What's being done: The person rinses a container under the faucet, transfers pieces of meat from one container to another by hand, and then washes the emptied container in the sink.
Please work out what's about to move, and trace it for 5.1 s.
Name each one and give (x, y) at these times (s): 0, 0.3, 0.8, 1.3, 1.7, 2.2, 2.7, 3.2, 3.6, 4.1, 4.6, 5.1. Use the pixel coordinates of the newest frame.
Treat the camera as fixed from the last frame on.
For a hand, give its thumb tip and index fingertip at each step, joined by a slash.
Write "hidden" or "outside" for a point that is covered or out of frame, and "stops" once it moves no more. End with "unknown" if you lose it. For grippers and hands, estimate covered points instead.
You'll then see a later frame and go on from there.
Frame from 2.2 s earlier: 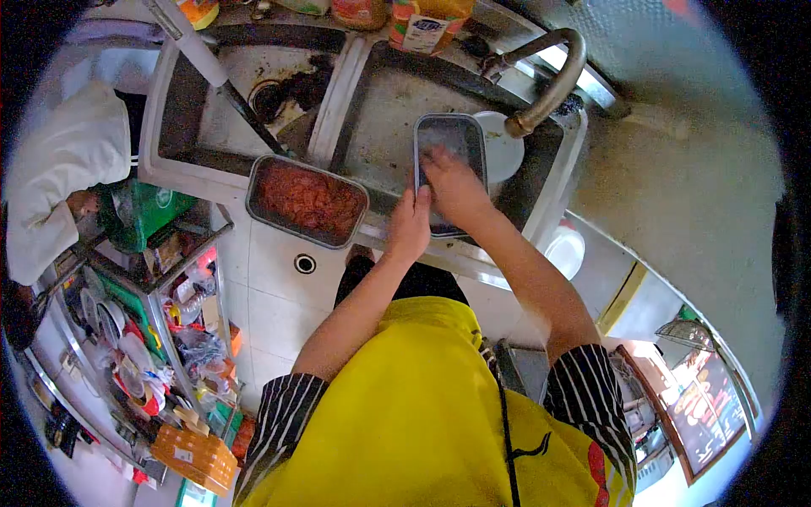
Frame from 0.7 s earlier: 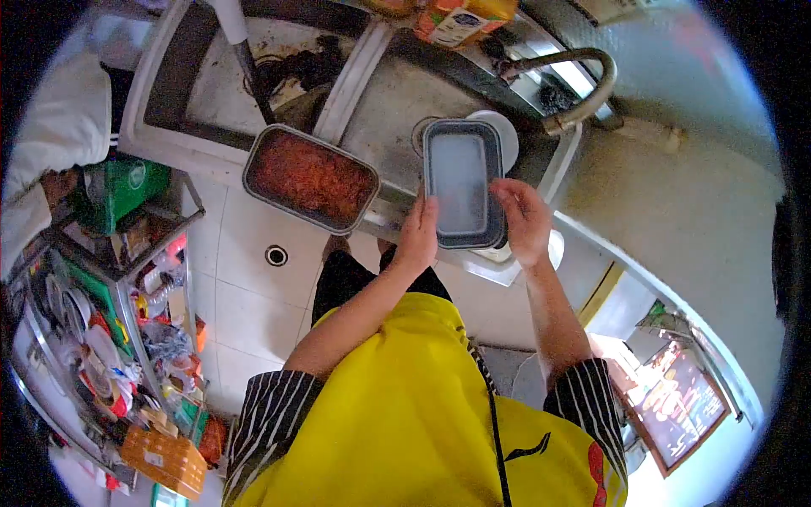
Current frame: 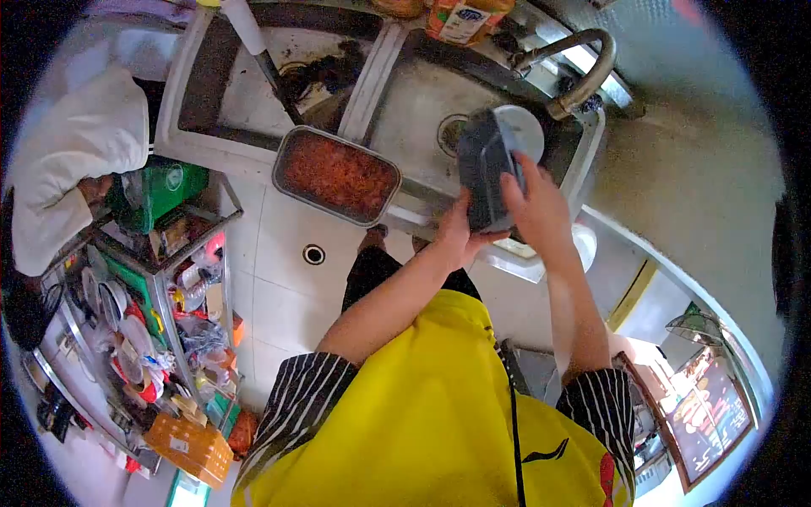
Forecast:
gray plastic container: (489, 171) (481, 185) (271, 220) (335, 175) (342, 173) stops
metal-rimmed container of meat: (336, 175) (336, 175) (342, 172) (471, 157) (496, 172) (521, 174) (503, 155) (506, 162) (497, 151) (486, 138) (475, 132) (478, 135)
left hand: (463, 187)/(487, 190) (447, 206)/(443, 192) (264, 255)/(275, 236) (343, 202)/(339, 197) (347, 214)/(343, 216) (534, 76)/(513, 69) (520, 53)/(504, 54) (506, 131)/(498, 130) (472, 130)/(447, 113) (455, 127)/(454, 124) (446, 127)/(432, 126) (444, 130)/(440, 127)
right hand: (507, 179)/(517, 153) (532, 165)/(522, 159) (382, 162)/(384, 164) (519, 182)/(511, 178) (534, 208)/(519, 202) (549, 212)/(528, 210) (533, 194)/(514, 189) (531, 197)/(513, 194) (523, 187)/(507, 193) (532, 168)/(518, 167) (506, 61)/(509, 64) (507, 62)/(512, 66)

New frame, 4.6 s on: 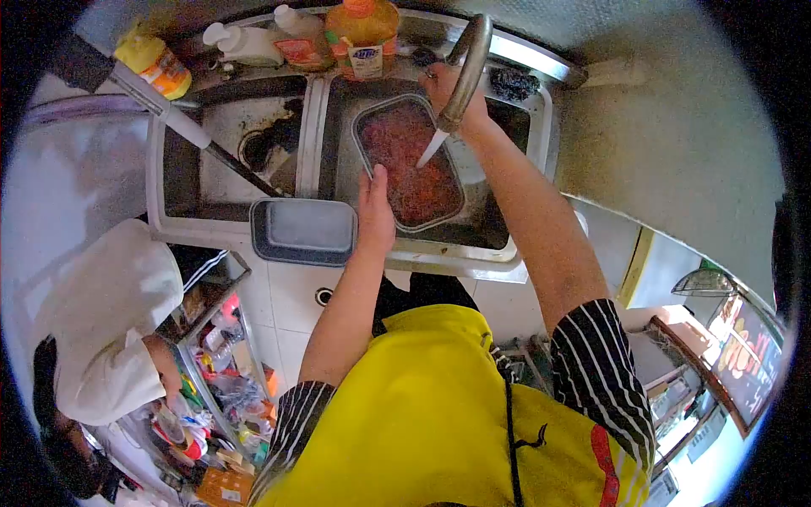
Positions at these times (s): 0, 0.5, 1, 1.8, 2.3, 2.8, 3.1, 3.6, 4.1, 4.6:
metal-rimmed container of meat: (408, 162) (414, 163) (422, 175) (442, 222) (429, 236) (424, 236) stops
left hand: (377, 167)/(373, 166) (380, 169)/(383, 164) (394, 177)/(403, 168) (422, 215)/(434, 205) (402, 220)/(410, 205) (397, 223)/(403, 206) (398, 230)/(401, 211) (398, 226)/(403, 206) (393, 225)/(405, 207) (387, 220)/(397, 204)
right hand: (425, 79)/(432, 79) (425, 80)/(433, 80) (437, 162)/(430, 158) (428, 217)/(430, 203) (422, 222)/(424, 201) (416, 210)/(416, 196) (424, 244)/(423, 218) (415, 233)/(413, 217) (417, 253)/(414, 238) (416, 266)/(410, 246)

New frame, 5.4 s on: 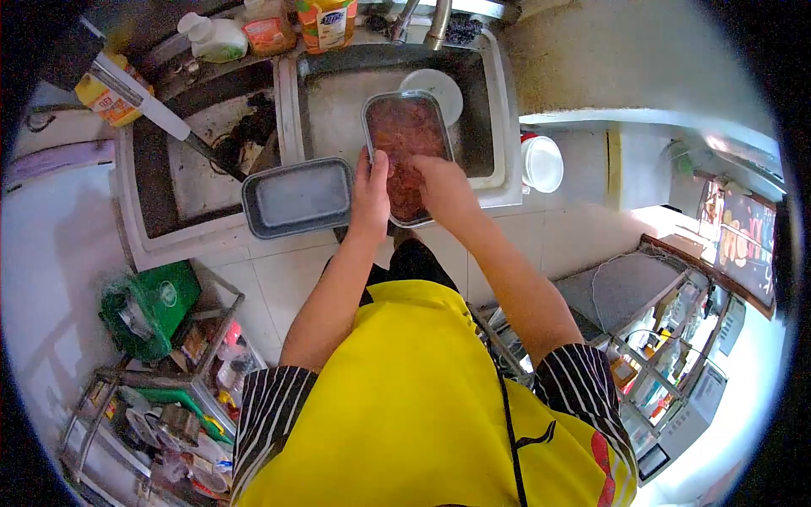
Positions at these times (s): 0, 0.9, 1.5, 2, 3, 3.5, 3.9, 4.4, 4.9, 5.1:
metal-rimmed container of meat: (409, 157) (409, 166) (372, 172) (323, 191) (253, 250) (243, 261) (248, 253) (247, 242) (249, 231) (249, 231)
piece of red meat: hidden hidden hidden hidden (274, 216) (297, 210) (302, 206) hidden hidden hidden
left hand: (379, 151)/(379, 143) (378, 162)/(382, 152) (337, 180)/(345, 165) (286, 208)/(300, 185) (228, 278)/(240, 254) (220, 289)/(231, 265) (224, 281)/(236, 259) (221, 271)/(234, 248) (219, 254)/(233, 235) (218, 254)/(233, 234)
right hand: (424, 184)/(412, 165) (405, 155)/(395, 135) (372, 182)/(359, 171) (332, 202)/(315, 200) (287, 216)/(265, 220) (309, 205)/(291, 188) (315, 205)/(293, 196) (311, 201)/(315, 199) (318, 210)/(316, 200) (317, 209)/(316, 202)

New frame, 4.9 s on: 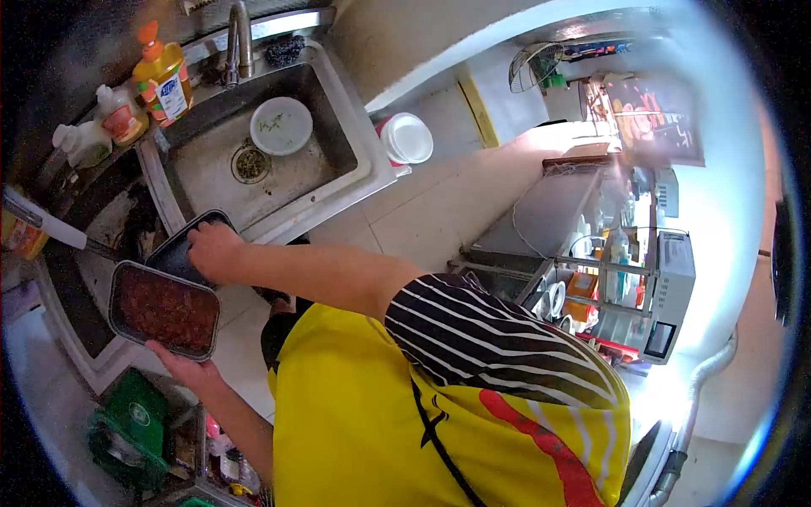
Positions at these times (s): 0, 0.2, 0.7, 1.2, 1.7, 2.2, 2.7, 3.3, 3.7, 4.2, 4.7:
metal-rimmed container of meat: (163, 311) (163, 310) (168, 302) (169, 305) (172, 297) (173, 301) (168, 305) (163, 311) (159, 339) (165, 326) (171, 309)
piece of red meat: hidden hidden (202, 259) (204, 259) hidden hidden hidden (154, 321) hidden hidden hidden
piece of red meat: hidden hidden hidden hidden hidden (180, 317) (172, 312) (153, 287) (188, 275) hidden hidden
left hand: (145, 341)/(153, 320) (145, 340)/(153, 320) (153, 335)/(159, 314) (153, 338)/(159, 316) (158, 331)/(163, 309) (161, 332)/(166, 309) (152, 337)/(161, 315) (153, 346)/(157, 322) (152, 373)/(155, 348) (158, 362)/(161, 337) (160, 342)/(162, 319)
right hand: (213, 266)/(209, 259) (213, 266)/(210, 260) (208, 260)/(199, 258) (213, 251)/(206, 246) (192, 316)/(174, 310) (187, 308)/(176, 314) (182, 298)/(160, 310) (166, 285)/(136, 297) (195, 277)/(175, 275) (167, 304)/(151, 290) (168, 328)/(155, 326)

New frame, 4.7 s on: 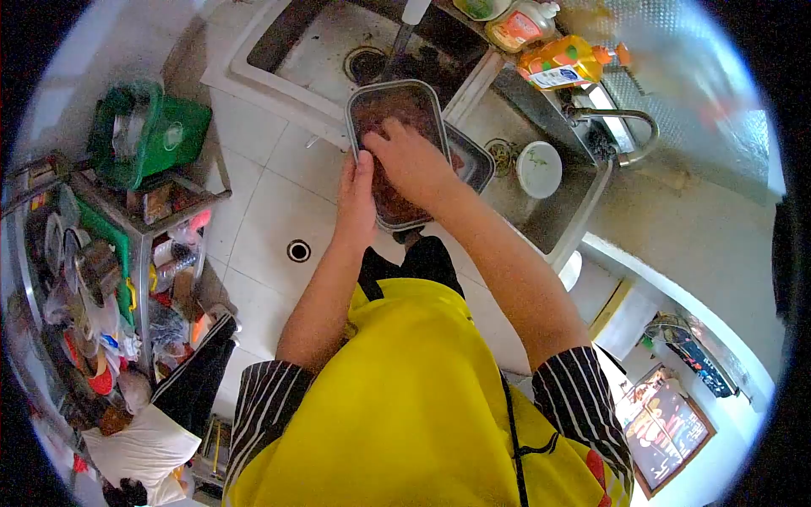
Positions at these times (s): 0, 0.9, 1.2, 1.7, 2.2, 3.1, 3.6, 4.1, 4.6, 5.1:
metal-rimmed container of meat: (398, 155) (391, 154) (394, 156) (362, 156) (360, 158) (351, 161) (368, 158) (408, 148) (419, 148) (418, 151)
piece of red meat: hidden (389, 149) (432, 154) (438, 157) (439, 159) (428, 156) hidden hidden hidden hidden
left hand: (360, 153)/(371, 144) (350, 153)/(362, 143) (357, 154)/(364, 143) (323, 160)/(334, 150) (317, 162)/(329, 156) (310, 166)/(324, 156) (333, 160)/(352, 153) (377, 140)/(392, 147) (379, 144)/(397, 139) (379, 151)/(384, 149)
right hand: (382, 159)/(372, 141) (407, 160)/(384, 140) (444, 164)/(416, 134) (450, 161)/(438, 138) (459, 166)/(451, 158) (444, 166)/(443, 154) (436, 179)/(434, 173) (400, 198)/(405, 167) (413, 185)/(410, 183) (426, 157)/(414, 149)

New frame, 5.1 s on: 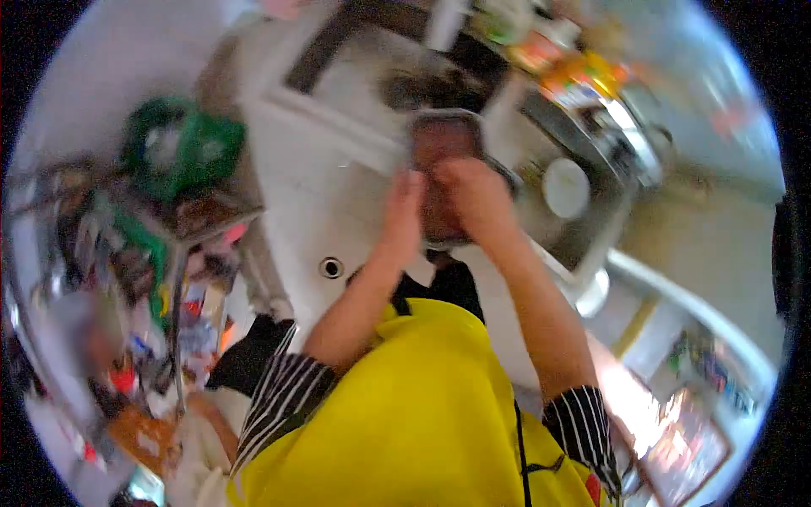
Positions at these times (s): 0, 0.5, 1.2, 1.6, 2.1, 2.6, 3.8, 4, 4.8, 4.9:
metal-rimmed container of meat: (447, 175) (429, 175) (387, 181) (404, 179) (417, 174) (414, 173) (408, 174) (403, 176) (426, 173) (431, 172)
piece of red meat: hidden (439, 190) (470, 186) hidden hidden hidden hidden hidden hidden hidden
left hand: (411, 175)/(415, 173) (395, 173)/(398, 160) (352, 188)/(360, 174) (361, 182)/(376, 173) (381, 178)/(381, 165) (376, 172)/(386, 159) (370, 176)/(381, 170) (365, 176)/(376, 169) (388, 173)/(405, 166) (391, 172)/(410, 166)
right hand: (455, 181)/(444, 173) (454, 178)/(443, 167) (482, 192)/(474, 175) (456, 188)/(457, 164) (407, 183)/(389, 157) (410, 186)/(399, 177) (494, 184)/(489, 172) (485, 195)/(475, 178) (426, 206)/(419, 187) (427, 211)/(422, 197)

